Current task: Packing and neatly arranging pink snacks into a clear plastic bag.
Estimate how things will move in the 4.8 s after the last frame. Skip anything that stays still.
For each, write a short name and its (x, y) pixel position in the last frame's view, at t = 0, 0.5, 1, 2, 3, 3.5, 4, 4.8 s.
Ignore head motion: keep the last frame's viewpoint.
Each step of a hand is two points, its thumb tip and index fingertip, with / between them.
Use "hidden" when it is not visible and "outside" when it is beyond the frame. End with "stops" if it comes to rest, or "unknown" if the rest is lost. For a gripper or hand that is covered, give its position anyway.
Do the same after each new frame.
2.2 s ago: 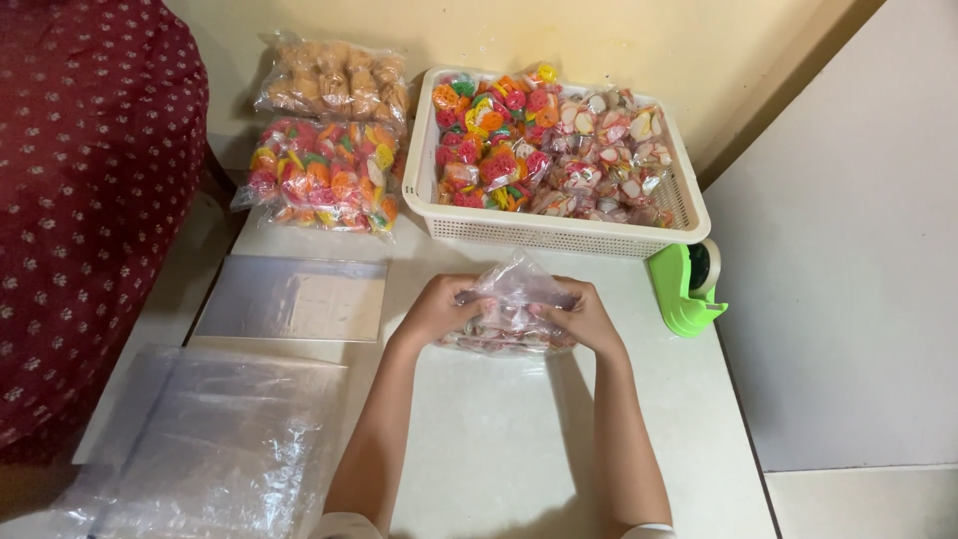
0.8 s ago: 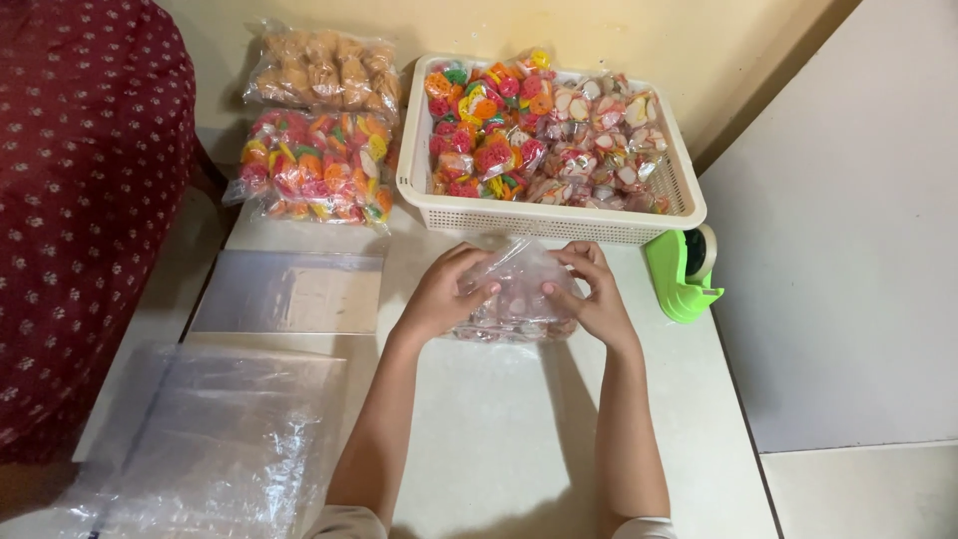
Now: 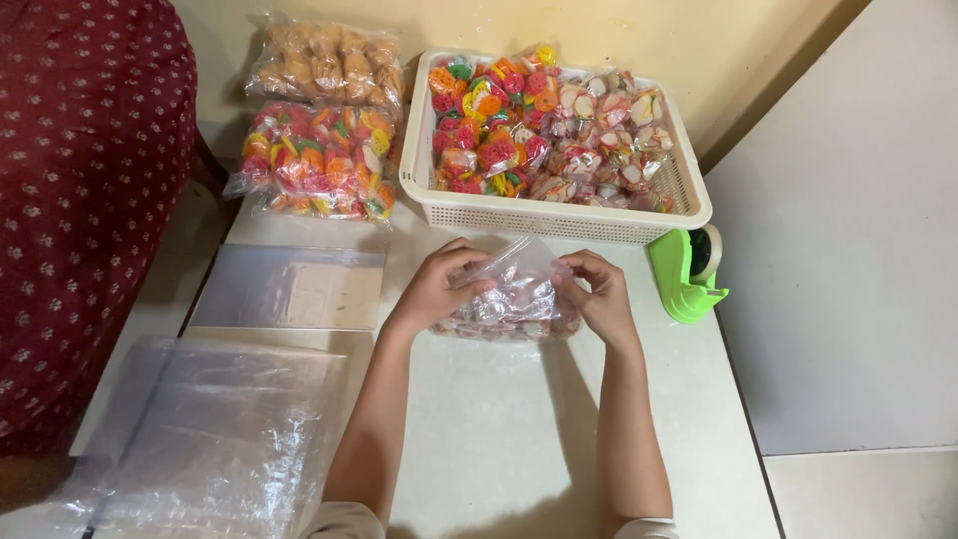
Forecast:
left hand: (492, 284)/(496, 262) (480, 272)/(491, 266) (475, 279)/(487, 266) (511, 299)/(514, 270) (502, 289)/(500, 274) (505, 282)/(497, 285) (508, 311)/(519, 283) (504, 306)/(520, 290)
right hand: (554, 279)/(554, 266) (558, 283)/(556, 274) (559, 284)/(559, 280) (559, 283)/(560, 282) (531, 291)/(531, 281) (532, 295)/(541, 288) (539, 291)/(539, 289) (542, 310)/(554, 314)

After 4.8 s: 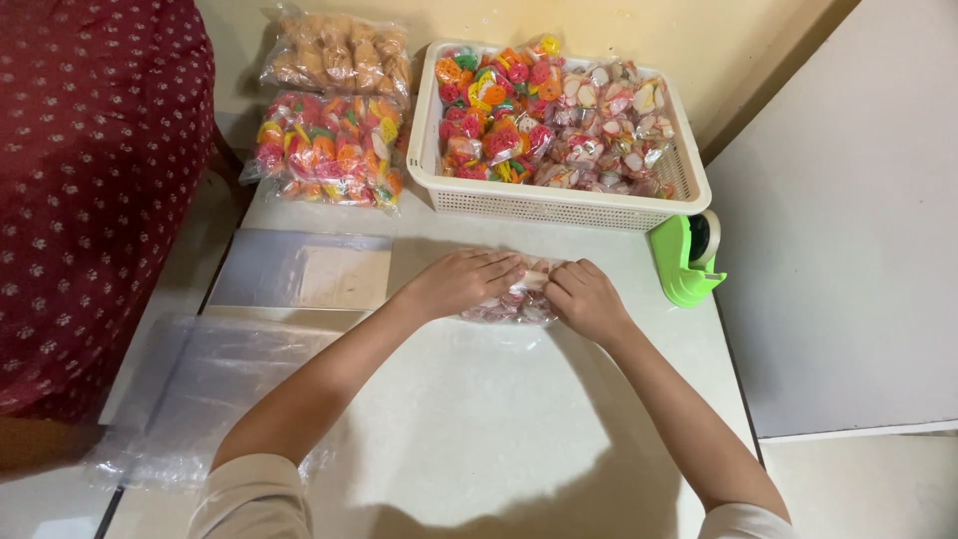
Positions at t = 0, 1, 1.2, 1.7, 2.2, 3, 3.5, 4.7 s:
left hand: (507, 286)/(523, 271) (495, 293)/(517, 279) (487, 291)/(509, 279) (470, 296)/(485, 288) (456, 292)/(476, 285) (543, 301)/(566, 270) (524, 294)/(547, 278) (533, 292)/(547, 282)
right hand: (544, 291)/(555, 294) (570, 292)/(562, 291) (572, 288)/(563, 287) (569, 295)/(562, 300) (560, 289)/(558, 292) (557, 290)/(553, 292) (553, 289)/(558, 279) (566, 282)/(559, 280)

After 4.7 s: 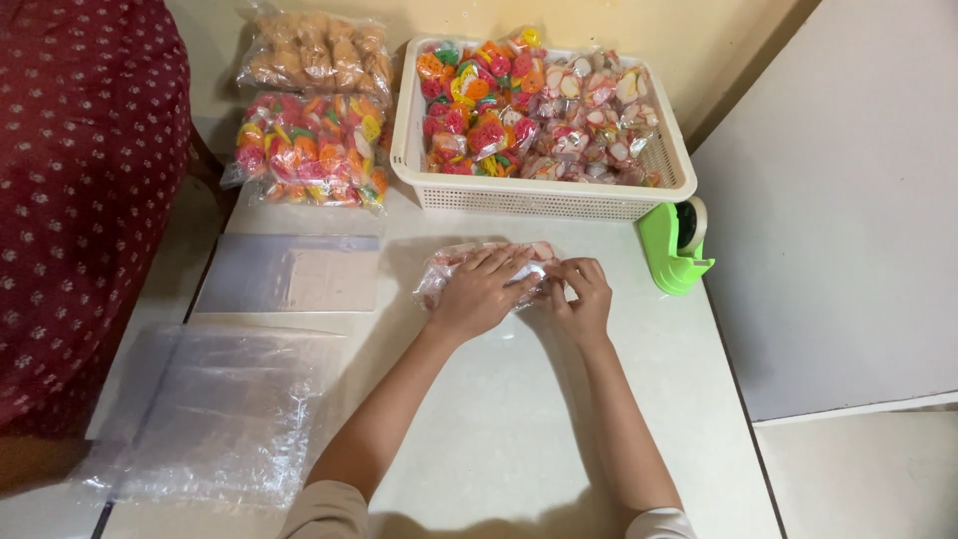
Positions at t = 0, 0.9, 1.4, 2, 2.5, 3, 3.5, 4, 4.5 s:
clear plastic bag of pink snacks: (489, 277) (552, 271) (559, 268) (559, 268) (559, 267) (558, 268) (558, 267) (560, 267) (542, 257)
strip of clear tape: hidden hidden hidden hidden hidden hidden (702, 273) (693, 290) (635, 274)
left hand: (523, 287)/(537, 276) (585, 286)/(597, 280) (594, 281)/(607, 277) (591, 283)/(604, 278) (589, 284)/(602, 278) (588, 284)/(601, 278) (586, 284)/(599, 278) (586, 278)/(603, 277) (573, 268)/(574, 259)
right hand: (556, 275)/(548, 273) (717, 271)/(720, 264) (699, 253)/(701, 258) (702, 247)/(697, 254) (702, 255)/(698, 263) (699, 272)/(693, 280) (683, 251)/(681, 262) (701, 273)/(700, 278) (645, 254)/(643, 258)

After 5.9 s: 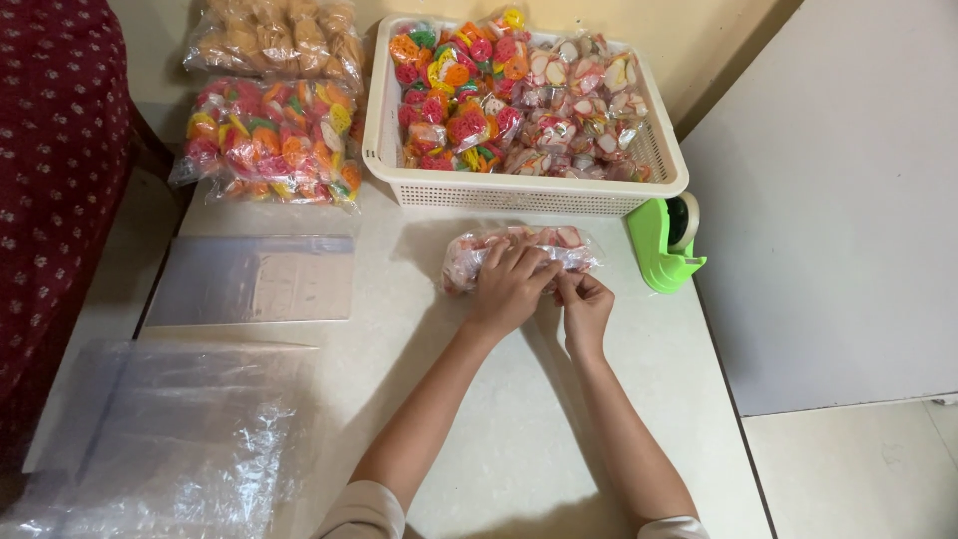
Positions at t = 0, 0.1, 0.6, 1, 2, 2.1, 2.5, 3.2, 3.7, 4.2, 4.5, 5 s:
clear plastic bag of pink snacks: (519, 259) (520, 259) (518, 258) (518, 258) (534, 257) (537, 254) stops
left hand: (551, 271)/(559, 268) (551, 271)/(561, 266) (550, 271)/(561, 255) (551, 273)/(553, 264) (571, 269)/(574, 266) stops
right hand: (557, 269)/(552, 286) (558, 271)/(554, 295) (556, 279)/(553, 301) (560, 277)/(561, 267) (689, 266)/(694, 257) (695, 268)/(697, 260) (693, 250)/(688, 256) (688, 250)/(684, 257) (691, 275)/(683, 283) (681, 271)/(677, 281) stops

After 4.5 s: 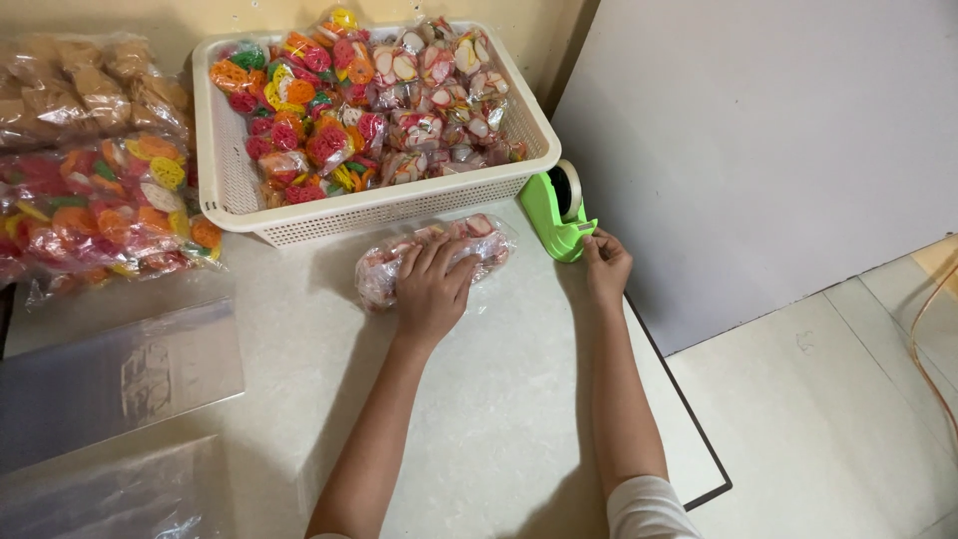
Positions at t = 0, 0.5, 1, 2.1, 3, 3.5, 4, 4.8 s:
clear plastic bag of pink snacks: (434, 260) (434, 258) (434, 259) (425, 273) (423, 277) (426, 275) (424, 272) (393, 320)
strip of clear tape: (585, 244) (584, 247) (583, 252) (404, 303) (396, 308) (399, 304) hidden hidden
left hand: (474, 265)/(478, 260) (475, 266)/(479, 260) (473, 266)/(475, 253) (386, 297)/(389, 294) (376, 306)/(382, 306) (378, 305)/(391, 287) (389, 302)/(390, 274) (366, 293)/(355, 258)
right hand: (582, 235)/(581, 247) (587, 233)/(586, 241) (601, 236)/(597, 244) (406, 289)/(402, 297) (396, 294)/(395, 312) (397, 297)/(402, 318) (424, 303)/(421, 313) (425, 280)/(410, 242)

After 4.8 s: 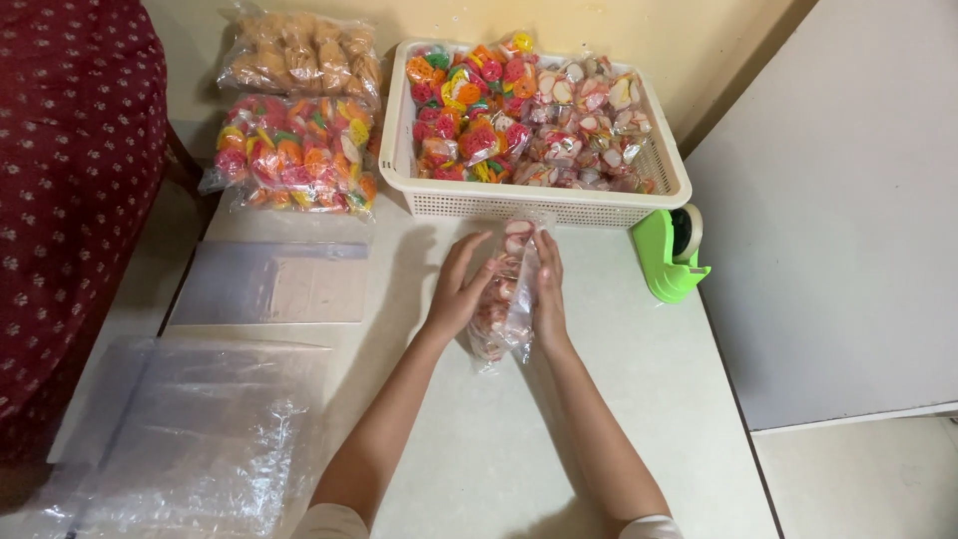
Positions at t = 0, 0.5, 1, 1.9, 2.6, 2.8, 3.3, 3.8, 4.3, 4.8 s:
clear plastic bag of pink snacks: (506, 292) (504, 292) (512, 294) (508, 298) (508, 299) (510, 301) (492, 310) (490, 305) (481, 307) (495, 302)
left hand: (493, 261)/(491, 230) (502, 264)/(493, 229) (484, 272)/(480, 241) (478, 286)/(484, 248) (477, 280)/(475, 249) (488, 281)/(482, 248) (501, 283)/(508, 261) (495, 282)/(500, 252) (480, 264)/(491, 249) (472, 263)/(479, 241)
right hand: (547, 264)/(536, 231) (515, 271)/(528, 236) (558, 281)/(545, 248) (547, 289)/(541, 253) (541, 287)/(541, 254) (549, 276)/(506, 275) (526, 282)/(516, 271) (498, 284)/(500, 251) (494, 293)/(499, 253) (454, 345)/(463, 291)

